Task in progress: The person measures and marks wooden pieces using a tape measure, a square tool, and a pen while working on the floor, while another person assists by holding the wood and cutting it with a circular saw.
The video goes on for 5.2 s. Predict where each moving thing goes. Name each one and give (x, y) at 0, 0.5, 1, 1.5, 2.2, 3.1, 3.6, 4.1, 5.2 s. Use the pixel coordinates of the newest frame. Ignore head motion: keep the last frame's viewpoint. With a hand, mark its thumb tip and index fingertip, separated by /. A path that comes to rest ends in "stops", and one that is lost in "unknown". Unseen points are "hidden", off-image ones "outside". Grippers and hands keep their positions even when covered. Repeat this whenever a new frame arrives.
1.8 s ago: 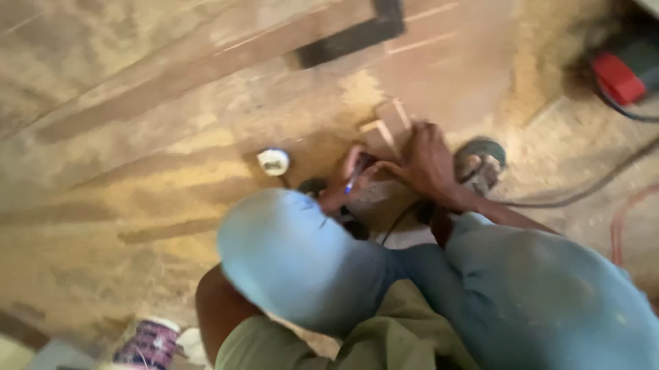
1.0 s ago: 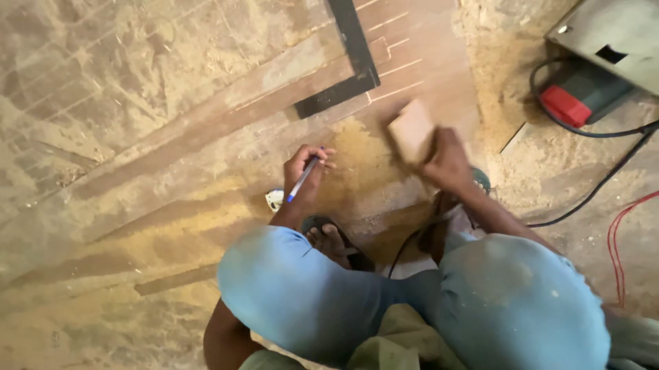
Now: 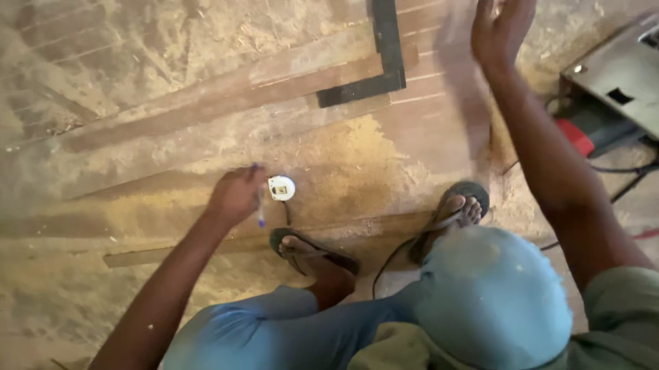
blue ballpoint pen: (258, 197) (214, 179) (239, 111) (232, 110) (234, 105) (263, 108) (267, 102) hidden (281, 85)
white and blue tape measure: (281, 188) (281, 188) (281, 188) (281, 188) (281, 188) hidden hidden hidden (284, 96)
black L-shaped try square: (391, 76) (391, 76) (391, 76) (391, 76) (391, 76) (379, 91) (367, 94) (375, 91) (321, 65)
long brown wooden strip: (227, 105) (227, 105) (148, 143) (143, 128) (149, 119) (188, 110) (193, 111) (217, 100) (217, 100)
left hand: (257, 185)/(265, 167) (224, 176)/(220, 150) (252, 116)/(251, 79) (245, 108)/(245, 77) (248, 109)/(249, 79) (269, 103)/(274, 76) (281, 101)/(278, 71) (263, 179)/(256, 171) (298, 79)/(312, 81)
right hand: outside (397, 105)/(391, 109) (430, 174)/(432, 178) (399, 238)/(401, 233) (400, 94)/(406, 103) (385, 91)/(382, 95) (370, 94)/(374, 104) (376, 93)/(382, 106) (349, 96)/(334, 102)

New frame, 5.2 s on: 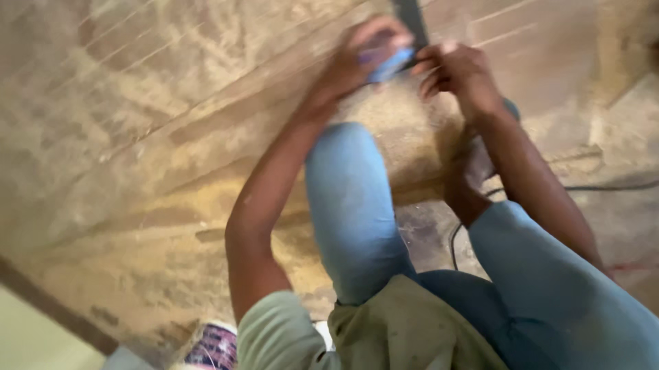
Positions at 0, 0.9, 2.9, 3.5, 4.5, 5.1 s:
blue ballpoint pen: (377, 51) (434, 68) (364, 78) (354, 111) (296, 103) (294, 87)
white and blue tape measure: (389, 64) (456, 48) (387, 69) (356, 94) hidden (287, 78)
black L-shaped try square: (412, 26) (412, 26) (412, 26) (412, 26) (334, 83) (295, 61)
long brown wooden strip: (283, 92) (283, 92) (283, 92) (283, 92) (285, 78) (375, 40)
left hand: (402, 42)/(406, 40) (454, 71)/(467, 22) (388, 79)/(380, 57) (359, 95)/(358, 84) (310, 120)/(303, 100) (310, 75)/(292, 67)
right hand: (447, 49)/(428, 58) (453, 61)/(446, 46) (514, 5)/(508, 12) (411, 89)/(416, 83) (469, 14)/(452, 1) (442, 42)/(442, 21)

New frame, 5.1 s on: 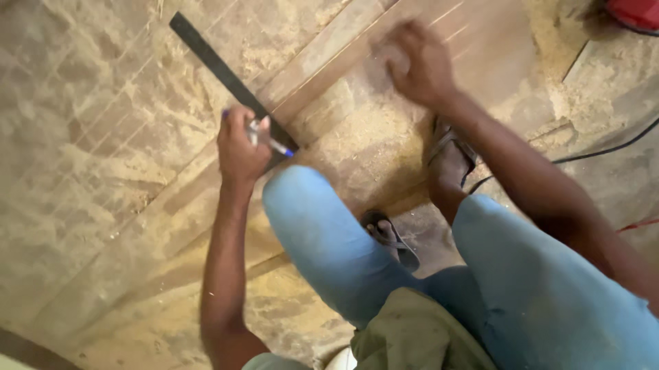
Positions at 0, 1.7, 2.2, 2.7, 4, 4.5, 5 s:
blue ballpoint pen: (262, 136) (307, 111) (305, 107) (305, 111) (326, 95) (337, 87) (337, 82)
white and blue tape measure: (253, 129) (299, 101) (299, 96) (300, 99) (292, 123) (301, 117) (299, 116)
left hand: (273, 121)/(255, 119) (297, 104)/(301, 98) (296, 102)/(298, 94) (296, 101)/(299, 99) (347, 70)/(347, 67) (352, 67)/(345, 67) (349, 68)/(340, 69)

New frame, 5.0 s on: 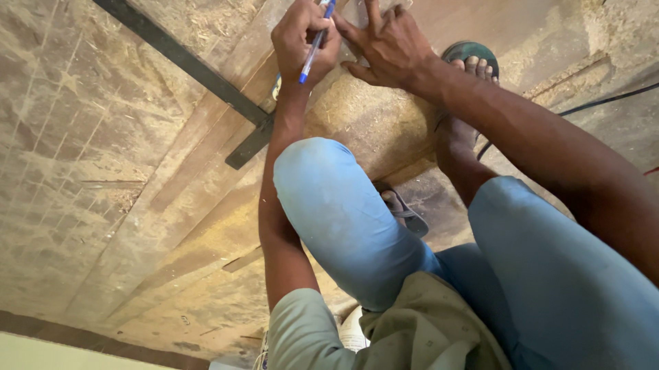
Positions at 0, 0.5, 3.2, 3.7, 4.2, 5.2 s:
blue ballpoint pen: (317, 41) (318, 46) (289, 72) (245, 46) (247, 131) (301, 27)
white and blue tape measure: (278, 87) (278, 88) (302, 72) (246, 28) outside outside
black L-shaped try square: (263, 121) (263, 121) (263, 121) (263, 121) (260, 125) (353, 43)
left hand: (330, 20)/(318, 23) (330, 19)/(319, 26) (321, 64)/(286, 46) (276, 20)/(207, 12) (267, 131)/(252, 118) (330, 48)/(304, 6)
right hand: (346, 64)/(334, 8) (348, 64)/(337, 9) (347, 63)/(336, 20) (429, 16)/(424, 8) (445, 12)/(441, 11) (358, 32)/(368, 40)

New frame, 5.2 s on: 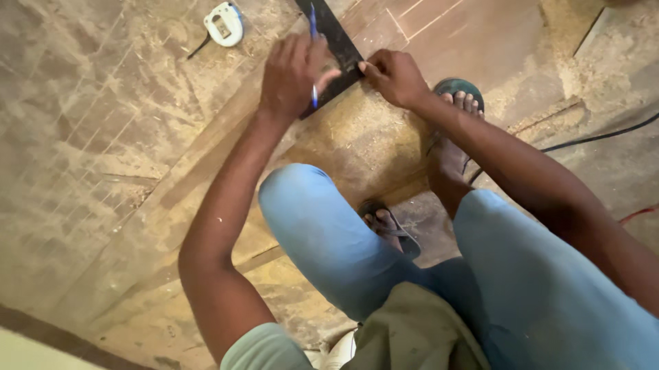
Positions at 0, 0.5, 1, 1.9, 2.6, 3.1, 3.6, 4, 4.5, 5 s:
blue ballpoint pen: (313, 57) (314, 58) (323, 56) (361, 46) (363, 43) (368, 41) (371, 39) (370, 36) (373, 34) (376, 34)
black L-shaped try square: (349, 66) (348, 51) (347, 48) (412, 20) (416, 10) (417, 6) (401, 9) (391, 17) (383, 29) (382, 17)
grey and red circular saw: hidden hidden hidden hidden hidden hidden outside outside (528, 19) (502, 1)
left hand: (336, 76)/(318, 41) (346, 82)/(311, 33) (357, 73)/(326, 24) (384, 58)/(377, 14) (386, 54)/(377, 13) (389, 53)/(382, 10) (393, 52)/(386, 7) stops
right hand: (361, 65)/(371, 73) (355, 47)/(360, 54) (356, 38)/(356, 39) (388, 28)/(386, 28) (393, 23)/(391, 24) outside unknown

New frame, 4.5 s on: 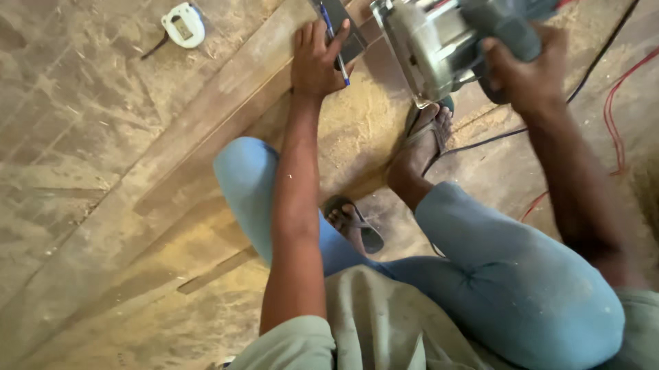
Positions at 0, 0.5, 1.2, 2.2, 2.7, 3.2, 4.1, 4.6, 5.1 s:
grey and red circular saw: (463, 39) (443, 23) (435, 13) outside outside (525, 11) (569, 26) stops
right hand: (488, 41)/(493, 55) (453, 46)/(462, 52) (448, 35)/(458, 43) (435, 4)/(442, 8) outside outside (441, 58)/(454, 43) unknown

